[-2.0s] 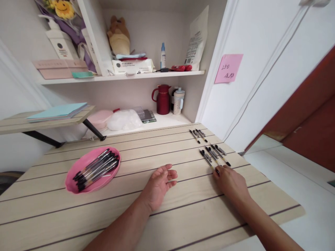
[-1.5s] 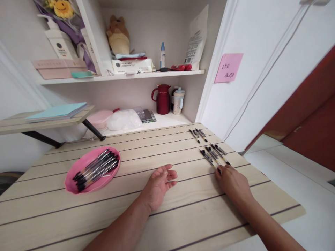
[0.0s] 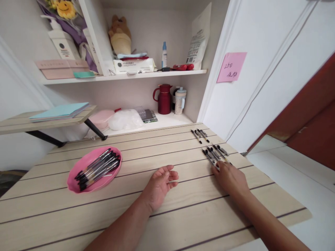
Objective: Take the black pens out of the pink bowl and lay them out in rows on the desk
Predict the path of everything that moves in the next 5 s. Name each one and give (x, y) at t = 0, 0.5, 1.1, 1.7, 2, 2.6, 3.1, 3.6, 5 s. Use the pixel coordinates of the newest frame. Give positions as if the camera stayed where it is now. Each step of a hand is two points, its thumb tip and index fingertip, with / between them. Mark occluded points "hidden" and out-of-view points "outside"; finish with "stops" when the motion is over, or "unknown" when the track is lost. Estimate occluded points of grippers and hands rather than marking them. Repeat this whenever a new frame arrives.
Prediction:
black pen with clear barrel: hidden hidden hidden hidden hidden (167, 168) (165, 184) (163, 183) (164, 182)
clear and black pen cap: hidden hidden hidden hidden hidden (169, 158) (173, 163) (176, 158) (202, 156)
left hand: (169, 173)/(172, 168) (169, 173)/(172, 168) (169, 173)/(172, 168) (102, 166)/(103, 165) (100, 162)/(101, 163) (169, 172)/(166, 174) (171, 177)/(172, 180) (167, 174)/(169, 172) (168, 173)/(171, 172)
right hand: (215, 167)/(218, 170) (219, 166)/(222, 171) (215, 175)/(219, 181) (205, 187)/(209, 194) (205, 188)/(209, 194) (167, 159)/(168, 166) (177, 154)/(172, 157) (180, 151)/(176, 152) (204, 158)/(203, 156)

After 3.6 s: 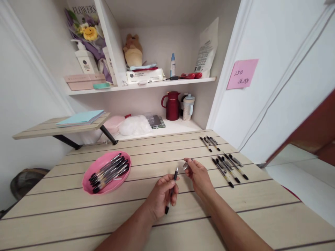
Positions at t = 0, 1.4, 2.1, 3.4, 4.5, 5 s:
clear and black pen cap: (185, 166) (212, 164) stops
left hand: (176, 182)/(178, 180) (177, 180)/(180, 180) (182, 188)/(181, 185) (180, 184)/(183, 188) stops
right hand: (189, 159)/(185, 160) (215, 167)/(214, 165) (192, 176)/(193, 181) (184, 174)/(182, 175) (219, 174)/(218, 173) (222, 177)/(220, 175)

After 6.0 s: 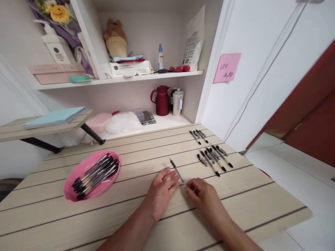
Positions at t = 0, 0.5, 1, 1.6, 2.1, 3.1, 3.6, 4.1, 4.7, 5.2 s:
black pen with clear barrel: (178, 173) (204, 166) (204, 165) (205, 168) stops
black pen with clear barrel: hidden hidden hidden hidden hidden hidden hidden hidden (169, 192) (169, 178)
left hand: (169, 177)/(170, 171) (172, 181)/(175, 175) (173, 182)/(176, 177) (174, 182)/(176, 177) (174, 182)/(176, 177) (174, 182)/(176, 178) (130, 167)/(131, 154) (98, 173)/(98, 177) (175, 193)/(174, 186) (174, 182)/(175, 175)
right hand: (189, 188)/(189, 193) (210, 174)/(212, 181) (209, 173)/(212, 179) (220, 178)/(221, 183) (216, 161)/(219, 168) (222, 164)/(223, 168) (217, 200)/(216, 205) (219, 200)/(217, 205) (182, 174)/(174, 175) (175, 156)/(172, 157)

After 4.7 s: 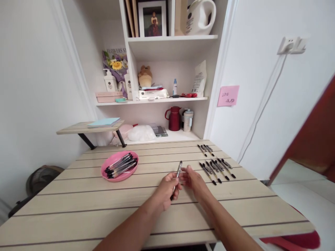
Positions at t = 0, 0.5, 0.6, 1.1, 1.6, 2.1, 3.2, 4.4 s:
black pen with clear barrel: (176, 181) (177, 175) (177, 177) (174, 176) (174, 176) (174, 176) (174, 177) (167, 173)
clear and black pen cap: (180, 166) (180, 165) (185, 160) (185, 161) (185, 161) (186, 161) (193, 160) (179, 162)
left hand: (181, 180)/(181, 179) (181, 176)/(182, 173) (180, 177)/(181, 172) (179, 175)/(178, 169) (179, 174)/(178, 170) (179, 174)/(178, 170) (179, 175)/(179, 171) (173, 167)/(171, 169)
right hand: (187, 168)/(182, 172) (183, 159)/(181, 160) (189, 157)/(186, 158) (179, 160)/(182, 166) (179, 161)/(180, 164) (181, 159)/(178, 163) (187, 157)/(187, 157) (175, 164)/(175, 168)

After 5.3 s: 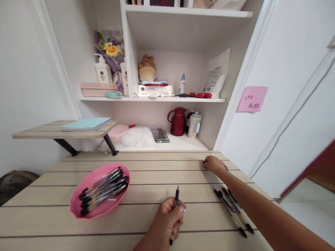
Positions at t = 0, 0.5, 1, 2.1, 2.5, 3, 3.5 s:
black pen with clear barrel: (175, 213) (176, 203) (190, 191) (189, 190) (186, 183) (183, 180) (204, 166)
left hand: (184, 207)/(183, 208) (187, 196)/(183, 196) (199, 183)/(197, 184) (195, 185)/(195, 187) (185, 177)/(185, 177) (184, 175)/(184, 172) (182, 174)/(185, 173)
right hand: (205, 165)/(205, 164) (190, 200)/(193, 203) (207, 183)/(206, 186) (213, 169)/(214, 173) (192, 196)/(193, 199) (187, 187)/(185, 190) (209, 171)/(209, 173)

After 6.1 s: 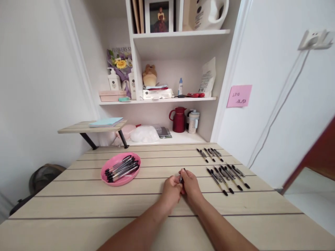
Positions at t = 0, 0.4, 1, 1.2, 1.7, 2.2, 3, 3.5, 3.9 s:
black pen with clear barrel: (181, 179) (182, 180) (181, 181) (183, 183) (182, 190) (178, 188) stops
left hand: (183, 186)/(181, 184) (183, 186)/(182, 185) (183, 188)/(183, 186) (186, 189)/(186, 187) (187, 191)/(189, 185) (183, 187)/(182, 179) (182, 182)/(182, 181) stops
right hand: (181, 168)/(179, 175) (183, 168)/(181, 174) (183, 169)/(181, 175) (183, 170)/(183, 177) (191, 165)/(189, 168) (184, 169)/(186, 176) (182, 171)/(184, 177) stops

